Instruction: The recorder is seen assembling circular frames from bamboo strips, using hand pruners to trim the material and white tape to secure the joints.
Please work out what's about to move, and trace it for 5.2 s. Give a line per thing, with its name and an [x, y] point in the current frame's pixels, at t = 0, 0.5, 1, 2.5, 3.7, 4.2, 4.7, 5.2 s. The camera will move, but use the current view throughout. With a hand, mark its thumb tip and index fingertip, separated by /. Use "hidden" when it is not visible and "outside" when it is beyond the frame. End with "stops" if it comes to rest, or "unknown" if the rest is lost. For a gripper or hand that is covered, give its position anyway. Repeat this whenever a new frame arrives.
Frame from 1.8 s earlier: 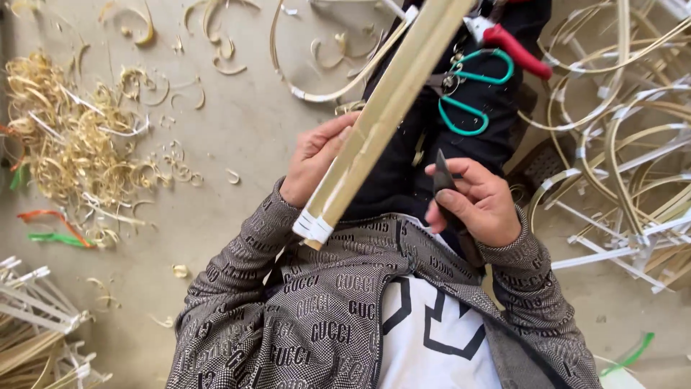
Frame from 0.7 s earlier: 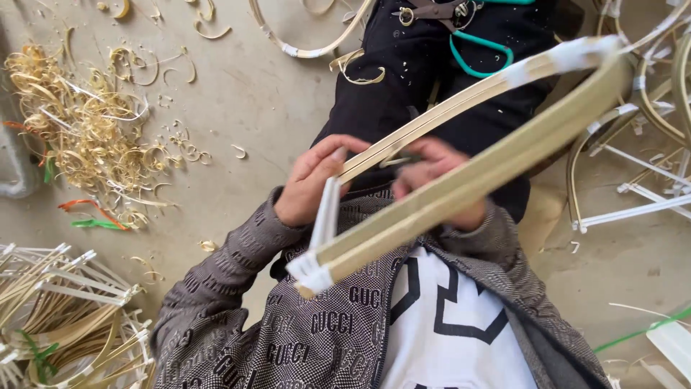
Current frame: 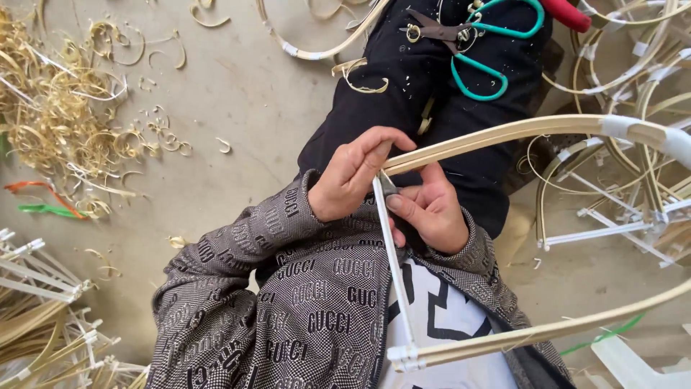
D-shaped bamboo frame with white tape: [534, 227] [520, 217] [520, 214] [490, 233] [429, 266] [482, 259] [425, 264] [443, 260]
knife with wooden handle: [391, 192] [383, 199] [398, 194] [449, 179] [426, 201] [398, 207] [422, 196] [405, 201]
left hand: [382, 144]/[404, 142] [370, 151]/[392, 150] [364, 155]/[385, 156] [347, 175]/[367, 175] [325, 212]/[346, 215] [365, 198]/[384, 200] [328, 218]/[352, 210] [369, 208]/[397, 199]
right hand: [401, 196]/[402, 155] [388, 204]/[390, 152] [406, 195]/[408, 154] [449, 171]/[451, 143] [426, 198]/[425, 184] [405, 209]/[402, 181] [422, 197]/[420, 176] [413, 204]/[408, 184]

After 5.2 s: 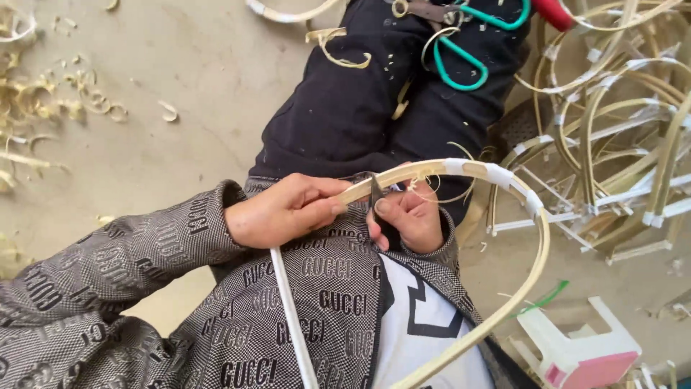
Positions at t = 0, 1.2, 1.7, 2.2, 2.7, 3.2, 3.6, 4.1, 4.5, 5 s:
D-shaped bamboo frame with white tape: [416, 265] [329, 233] [320, 251] [321, 265] [329, 248] [318, 252] [308, 247] [307, 236] [326, 242] [309, 248]
left hand: [342, 209]/[371, 200] [359, 188]/[375, 174] [338, 201]/[347, 201] [318, 221]/[326, 215] [343, 203]/[351, 190] [333, 208]/[342, 193] [331, 203]/[342, 192] [350, 183]/[355, 174] [351, 181]/[359, 170] [337, 192]/[345, 179]
right hand: [385, 203]/[381, 182] [369, 201]/[360, 178] [362, 212]/[355, 202] [351, 225]/[345, 218] [356, 216]/[354, 183] [359, 214]/[351, 207] [362, 207]/[351, 192] [375, 194]/[372, 166] [373, 197]/[374, 165] [361, 200]/[353, 169]

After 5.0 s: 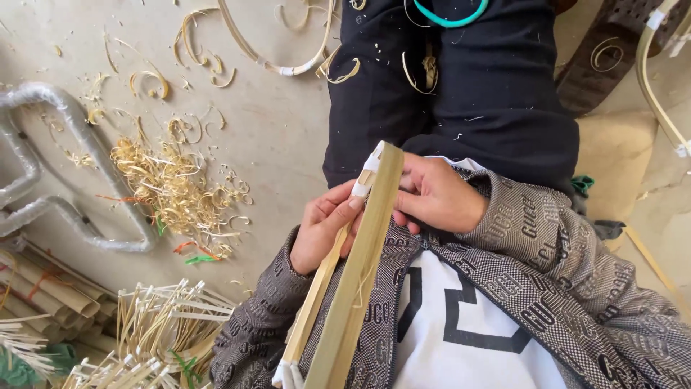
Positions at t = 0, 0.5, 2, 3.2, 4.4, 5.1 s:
D-shaped bamboo frame with white tape: [351, 259] [351, 260] [315, 236] [356, 241] [384, 250] [375, 248]
left hand: [356, 199]/[372, 179] [357, 198]/[373, 179] [352, 189]/[364, 197] [360, 187]/[377, 170] [359, 191]/[374, 176] [359, 190]/[374, 177]
right hand: [385, 196]/[369, 169] [384, 193]/[374, 178] [385, 187]/[374, 152] [389, 194]/[375, 182] [377, 194]/[375, 176] [375, 194]/[377, 174]

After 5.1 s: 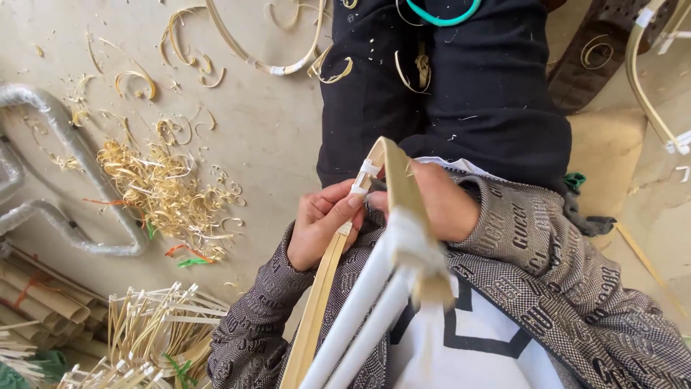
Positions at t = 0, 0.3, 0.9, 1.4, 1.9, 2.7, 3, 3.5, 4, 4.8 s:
D-shaped bamboo frame with white tape: [373, 254] [399, 255] [389, 251] [360, 207] [293, 100] outside hidden hidden hidden hidden
knife with wooden handle: [378, 187] [378, 192] [378, 193] [399, 204] [406, 200] [419, 192] [419, 192] [378, 186] [557, 119] hidden
green-handled scissors: [443, 12] [443, 12] [443, 12] [443, 12] [443, 12] [443, 12] [443, 12] [443, 12] [443, 12] [450, 68]
left hand: [355, 197]/[371, 183] [356, 191]/[371, 176] [357, 196]/[371, 181] [357, 198]/[372, 184] [349, 182]/[368, 157] [258, 127]/[226, 77] [291, 92]/[260, 35] [371, 34]/outside [363, 5]/outside [426, 44]/outside
right hand: [372, 201]/[373, 180] [373, 207]/[374, 180] [373, 210]/[372, 175] [386, 223]/[401, 165] [385, 194]/[366, 154] [538, 20]/outside [425, 145]/[421, 84] [421, 194]/[408, 173] [553, 156]/[572, 128] [435, 78]/[440, 10]

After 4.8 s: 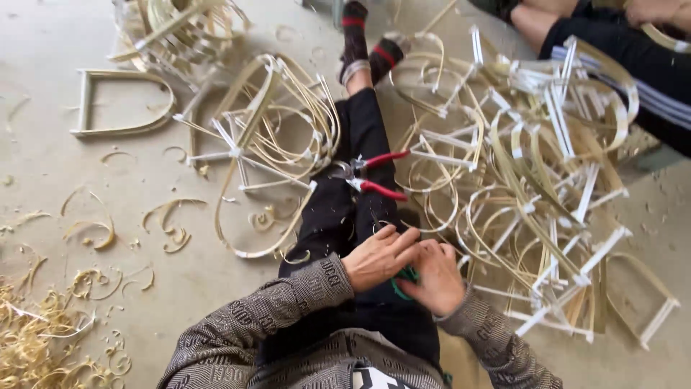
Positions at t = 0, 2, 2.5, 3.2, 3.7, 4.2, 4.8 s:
green-handled scissors: [404, 279] outside stops
D-shaped bamboo frame with white tape: [265, 194] [265, 194] [265, 194] [265, 194] [265, 194] [265, 194] [218, 155]
left hand: [400, 260]/[415, 247] [349, 183]/[344, 159] [350, 320]/[348, 312] [206, 230]/[217, 216] [162, 201]/[172, 192] [267, 251]/[267, 242] [295, 241]/[294, 229]
right hand: [397, 280]/[404, 253] [525, 337]/[543, 327] [368, 299]/[361, 295] [449, 191]/[447, 184] [435, 197]/[439, 193] [428, 189]/[435, 188] [412, 203]/[423, 183]

